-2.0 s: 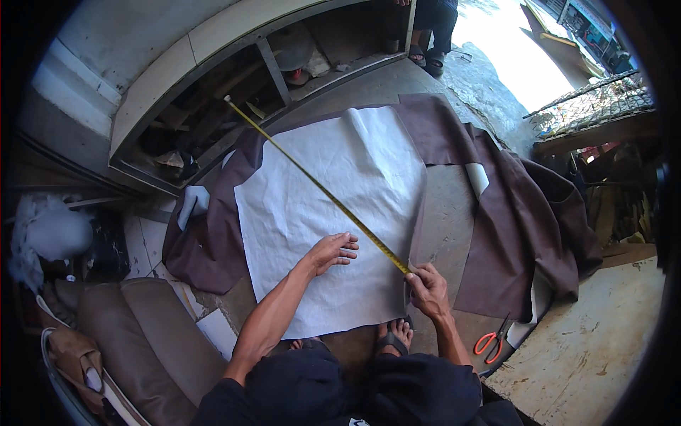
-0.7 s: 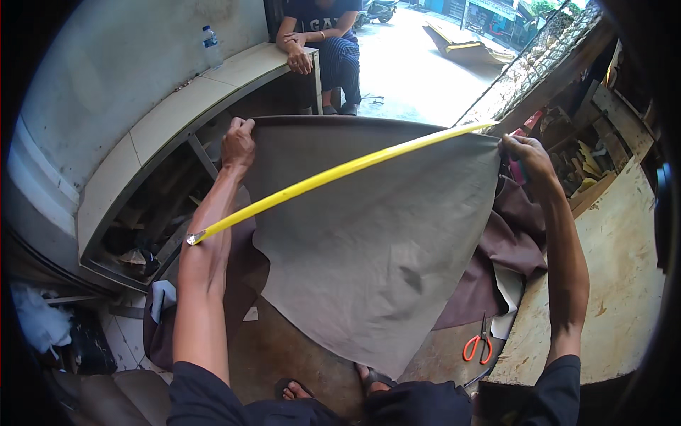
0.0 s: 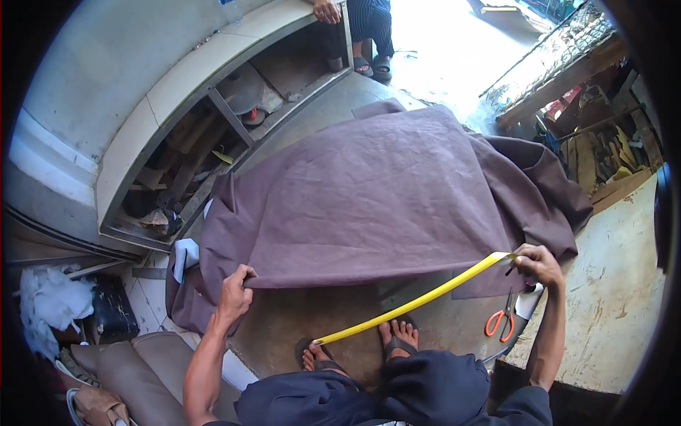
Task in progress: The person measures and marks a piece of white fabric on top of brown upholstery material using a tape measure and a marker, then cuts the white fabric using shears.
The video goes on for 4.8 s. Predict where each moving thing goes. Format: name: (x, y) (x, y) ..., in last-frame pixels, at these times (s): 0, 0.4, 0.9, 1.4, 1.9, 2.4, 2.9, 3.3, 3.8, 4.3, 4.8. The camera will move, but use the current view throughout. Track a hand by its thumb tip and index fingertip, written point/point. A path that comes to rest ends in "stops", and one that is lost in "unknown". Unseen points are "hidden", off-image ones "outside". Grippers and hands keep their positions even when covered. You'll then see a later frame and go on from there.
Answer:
cut fabric piece, white on one side and brown on the other: (372, 202) (366, 243) (359, 238) (363, 243) (368, 241) (355, 267) (339, 268) (352, 275) (363, 275) (362, 276) (354, 280)
pink and blue tape measure with yellow blade: (527, 272) (516, 307) (474, 206) (476, 294) (470, 305) (473, 344) (442, 266) (460, 308) (463, 301) (466, 311) (464, 341)
left hand: (241, 284)/(245, 275) (238, 308)/(242, 306) (246, 235)/(244, 233) (263, 295)/(257, 298) (252, 237)/(251, 237) (259, 254)/(245, 242) (273, 275)/(259, 278) (284, 257)/(278, 259) (317, 318)/(313, 320) (341, 326)/(340, 327) (330, 332)/(329, 335)
right hand: (516, 261)/(513, 268) (497, 294)/(496, 298) (463, 200)/(464, 205) (475, 272)/(470, 279) (470, 286)/(464, 291) (474, 323)/(467, 328) (435, 250)/(437, 253) (455, 290)/(452, 297) (452, 287)/(452, 286) (460, 297)/(460, 297) (462, 322)/(457, 327)

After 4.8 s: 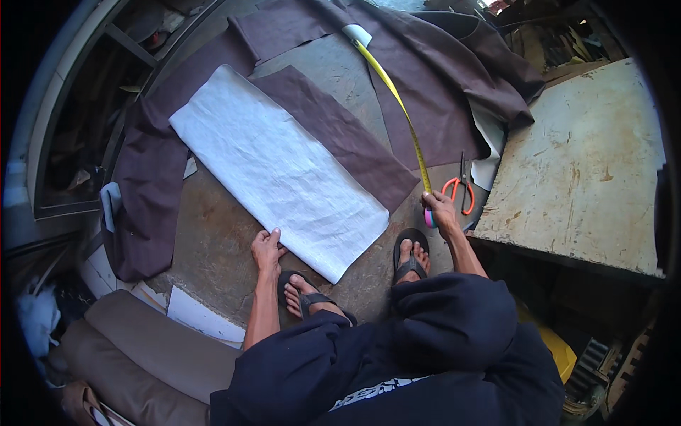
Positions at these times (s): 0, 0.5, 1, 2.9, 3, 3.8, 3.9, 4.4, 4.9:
pink and blue tape measure with yellow blade: (430, 216) (404, 220) (405, 209) (379, 242) (381, 242) (380, 243) (385, 242) stops
left hand: (277, 228)/(277, 231) (309, 247)/(301, 244) (306, 253)/(307, 256) (233, 82)/(217, 73) (233, 83)/(221, 79) (227, 79)/(217, 72) (292, 112)/(286, 92) (205, 111)/(194, 98) (250, 153)/(240, 134)
right hand: (423, 194)/(419, 201) (391, 212)/(400, 218) (393, 208)/(396, 205) (383, 246)/(369, 229) (381, 247)/(368, 230) (382, 249)/(366, 230) (387, 247)/(372, 228) (381, 245)/(368, 229) (383, 241)/(372, 223)

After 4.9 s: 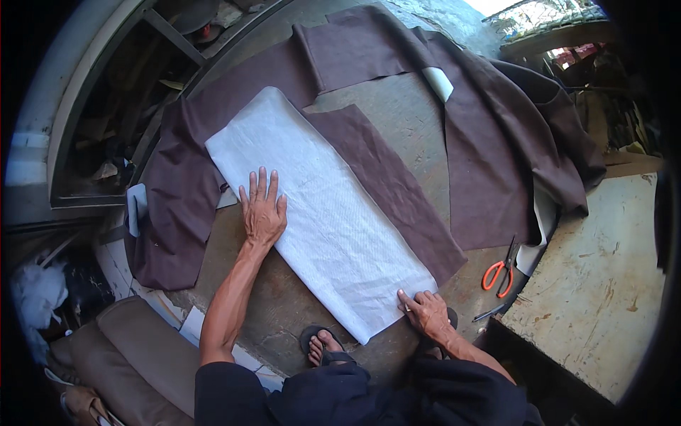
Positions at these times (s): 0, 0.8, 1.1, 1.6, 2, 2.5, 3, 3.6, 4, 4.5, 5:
pink and blue tape measure with yellow blade: (409, 309) (387, 307) (345, 322) (360, 348) (368, 351) (336, 342) (334, 344) (332, 342) (333, 342) (333, 341) (340, 348)
dark marker pen: (488, 313) (488, 313) (498, 304) (388, 338) (391, 336) (428, 272) (425, 279) (418, 282) (419, 284) (418, 285) (429, 279)
left hand: (283, 196)/(274, 172) (400, 312)/(392, 284) (351, 314)/(349, 315) (353, 335)/(337, 316) (373, 337)/(354, 321) (347, 334)/(342, 336) (344, 336)/(337, 339) (342, 338)/(334, 340) (342, 338)/(333, 338) (343, 336)/(332, 339) (349, 335)/(341, 336)
right hand: (407, 310)/(400, 292) (410, 301)/(401, 285) (477, 307)/(479, 294) (371, 344)/(370, 336) (376, 345)/(380, 337) (414, 275)/(421, 268) (412, 282)/(422, 276) (406, 286)/(414, 278) (405, 286)/(415, 279) (406, 288)/(414, 280) (414, 280)/(421, 277)

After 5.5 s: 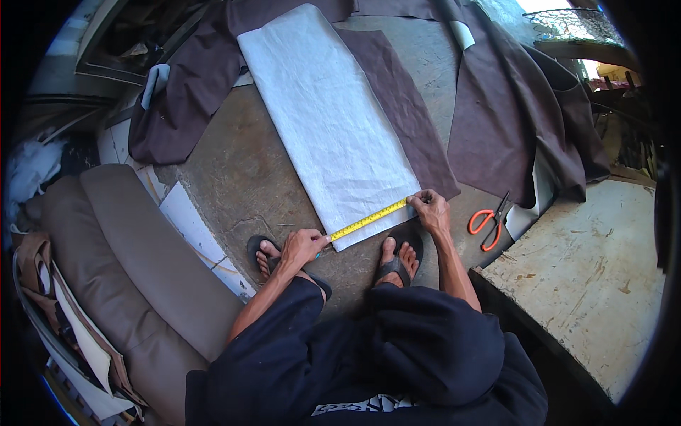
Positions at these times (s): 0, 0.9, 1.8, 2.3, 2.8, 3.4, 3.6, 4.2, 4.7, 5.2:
pink and blue tape measure with yellow blade: (315, 250) (310, 247) (311, 245) (312, 245) (295, 245) (273, 158) (274, 159) (257, 130) (256, 117) hidden
dark marker pen: (425, 198) (423, 198) (429, 194) (446, 196) (434, 200) (431, 199) (431, 201) (438, 155) (438, 174) (428, 193)
left hand: (329, 238)/(321, 240) (322, 238)/(313, 243) (323, 237)/(315, 240) (323, 238)/(315, 240) (308, 230)/(304, 218) (286, 132)/(275, 142) (285, 134)/(277, 142) (266, 103)/(256, 111) (264, 89)/(251, 88) (280, 90)/(263, 68)
right hand: (410, 199)/(417, 199) (409, 197)/(416, 198) (413, 194)/(422, 194) (448, 180)/(436, 189) (427, 195)/(435, 196) (421, 200)/(430, 201) (422, 199)/(431, 202) (432, 152)/(442, 153) (426, 170)/(437, 164) (414, 195)/(426, 194)

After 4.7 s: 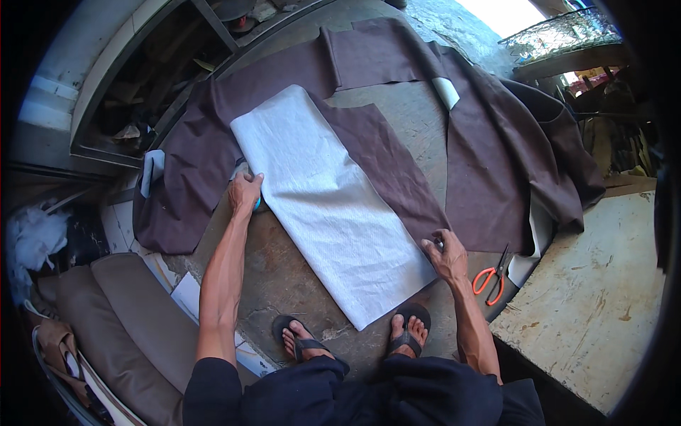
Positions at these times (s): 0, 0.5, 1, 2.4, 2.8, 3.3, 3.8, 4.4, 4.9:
pink and blue tape measure with yellow blade: (256, 202) hidden hidden hidden hidden hidden hidden (281, 279) (281, 279)
dark marker pen: (438, 245) (431, 263) (428, 254) (372, 191) (338, 128) (390, 258) (424, 281) (414, 281) (414, 277)
long metal ruler: (240, 171) (240, 171) (240, 171) (240, 171) (240, 171) (240, 171) (240, 171) (240, 171) (155, 199)
large brown upholstery sheet: (438, 66) (438, 66) (438, 66) (438, 66) (438, 66) (438, 66) (438, 66) (429, 66) (421, 59)
left hand: (261, 176)/(248, 174) (277, 177)/(257, 154) (338, 288)/(312, 267) (351, 320)/(349, 283) (351, 328)/(353, 292) (353, 328)/(344, 288) (326, 294)/(311, 269) (245, 179)/(236, 152) (149, 206)/(149, 198)
right hand: (427, 243)/(437, 235) (418, 269)/(429, 263) (418, 266)/(430, 257) (339, 188)/(342, 167) (305, 126)/(311, 108) (360, 267)/(354, 241) (416, 288)/(425, 254) (410, 286)/(412, 259) (413, 284)/(410, 258)

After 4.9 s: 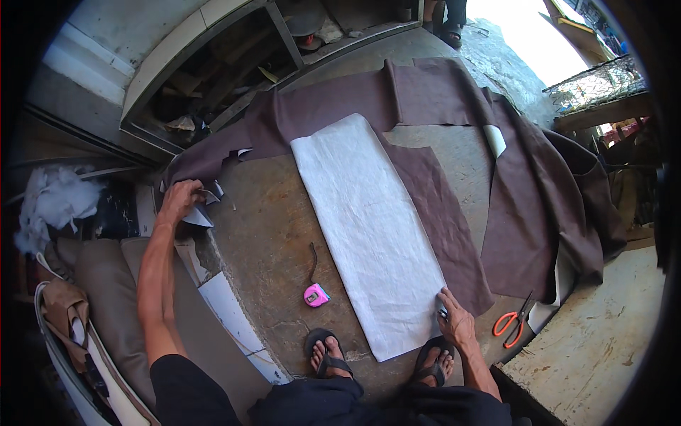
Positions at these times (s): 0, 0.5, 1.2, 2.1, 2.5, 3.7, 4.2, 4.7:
dark marker pen: (443, 312) (461, 354) (481, 404) (467, 365) (468, 363) (483, 345) (398, 162) (382, 129)
long metal ruler: (209, 195) (312, 301) (393, 301) (422, 256) (418, 254) (413, 251) (406, 227) (406, 227)
left hand: (198, 199)/(199, 192) (370, 330)/(368, 307) (406, 305)/(395, 290) (404, 243)/(390, 204) (407, 241)/(387, 201) (413, 255)/(391, 205) (421, 260)/(398, 209) unknown
right hand: (441, 319)/(442, 294) (387, 342)/(384, 309) (476, 400)/(472, 400) (461, 358)/(464, 356) (463, 358)/(465, 356) (478, 336)/(479, 339) (395, 161)/(396, 156) (377, 126)/(378, 126)

